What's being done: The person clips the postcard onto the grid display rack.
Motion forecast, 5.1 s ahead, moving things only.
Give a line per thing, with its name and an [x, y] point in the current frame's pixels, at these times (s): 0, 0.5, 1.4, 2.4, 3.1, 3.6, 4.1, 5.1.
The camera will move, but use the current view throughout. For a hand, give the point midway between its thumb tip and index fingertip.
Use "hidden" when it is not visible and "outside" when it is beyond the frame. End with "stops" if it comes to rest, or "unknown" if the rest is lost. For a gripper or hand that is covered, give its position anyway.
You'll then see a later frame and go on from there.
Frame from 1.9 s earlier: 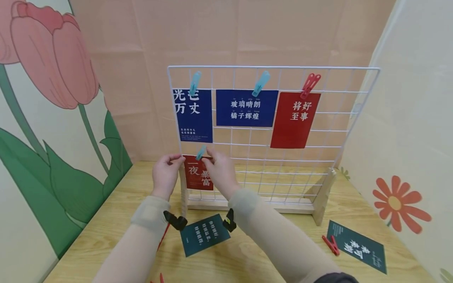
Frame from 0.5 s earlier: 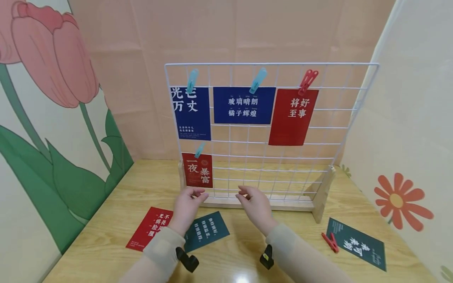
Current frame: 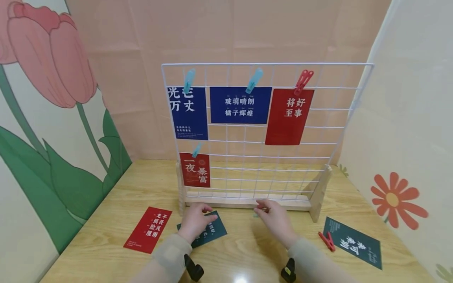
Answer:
dark green postcard with three lines of text: [205, 230] [205, 228] [205, 228] [206, 229] [207, 228] [207, 226] [209, 225] [217, 216]
red clothespin: [328, 241] [328, 241] [331, 238] [329, 238] [330, 238] [330, 238] [325, 232] [287, 207]
left hand: [223, 213] [224, 218] [224, 218] [223, 219] [223, 214] [219, 205] [217, 199] [215, 197]
right hand: [263, 206] [296, 215] [329, 236] [328, 234] unknown

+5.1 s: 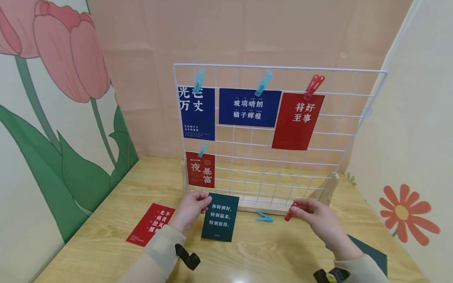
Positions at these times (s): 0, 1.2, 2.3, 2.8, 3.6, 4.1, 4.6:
dark green postcard with three lines of text: [220, 217] [230, 205] [237, 185] [236, 178] [235, 176] stops
red clothespin: [292, 211] [269, 195] [257, 176] [253, 167] [245, 155] [239, 153] [238, 154]
left hand: [219, 197] [228, 186] [232, 171] [232, 165] [230, 162] stops
right hand: [300, 205] [279, 191] [267, 173] [262, 164] [255, 151] [250, 148] [248, 149]

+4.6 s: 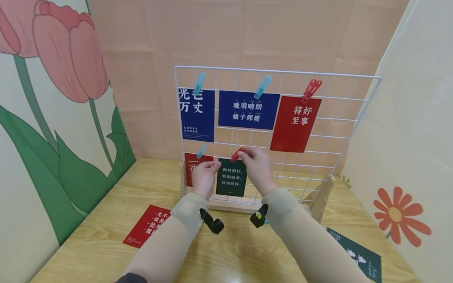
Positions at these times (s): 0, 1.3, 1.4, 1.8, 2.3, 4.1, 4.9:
left hand: [228, 162] [226, 163] [225, 164] [224, 172] [226, 179] [250, 210] [270, 219]
right hand: [247, 151] [245, 151] [247, 151] [253, 160] [258, 173] [360, 251] [354, 267]

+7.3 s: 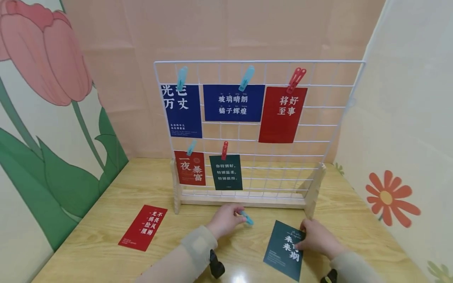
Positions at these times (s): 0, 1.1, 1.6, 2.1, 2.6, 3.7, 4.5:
dark green postcard with four large characters: [285, 249] [285, 250] [284, 249] [285, 240] [281, 226] [268, 196] [261, 181]
light blue clothespin: [247, 219] [248, 219] [248, 220] [248, 218] [246, 211] [246, 188] [249, 163]
left hand: [254, 214] [255, 216] [255, 216] [254, 214] [253, 207] [253, 186] [258, 162]
right hand: [305, 239] [304, 239] [305, 238] [308, 219] [305, 206] [292, 181] [283, 167]

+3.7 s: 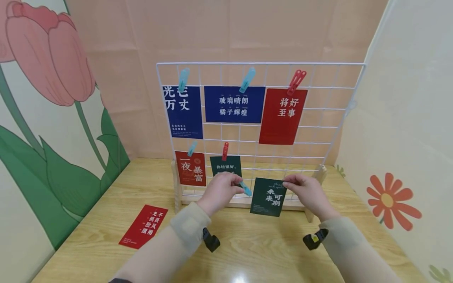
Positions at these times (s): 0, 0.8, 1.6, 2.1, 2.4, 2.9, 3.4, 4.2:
dark green postcard with four large characters: [268, 197] [261, 182] [261, 174] stops
light blue clothespin: [246, 189] [249, 164] [251, 153] stops
left hand: [253, 187] [258, 163] [259, 149] [258, 148] [258, 148] [258, 148] [260, 149] [260, 155]
right hand: [292, 183] [283, 168] [283, 162] stops

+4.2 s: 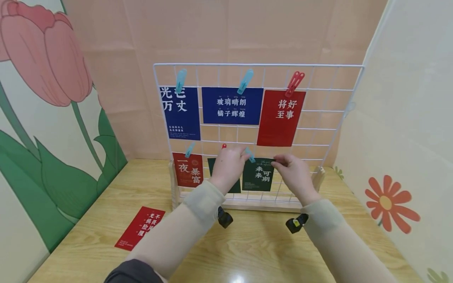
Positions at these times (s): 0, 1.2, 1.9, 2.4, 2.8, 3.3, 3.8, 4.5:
red clothespin: hidden hidden hidden hidden hidden [147, 281] [147, 281] [167, 266]
left hand: [258, 157] [231, 182] [218, 199] [203, 211] [184, 215] [154, 212] [146, 209] [148, 211]
right hand: [281, 160] [281, 183] [274, 203] [263, 216] [255, 222] [234, 227] [185, 259] outside

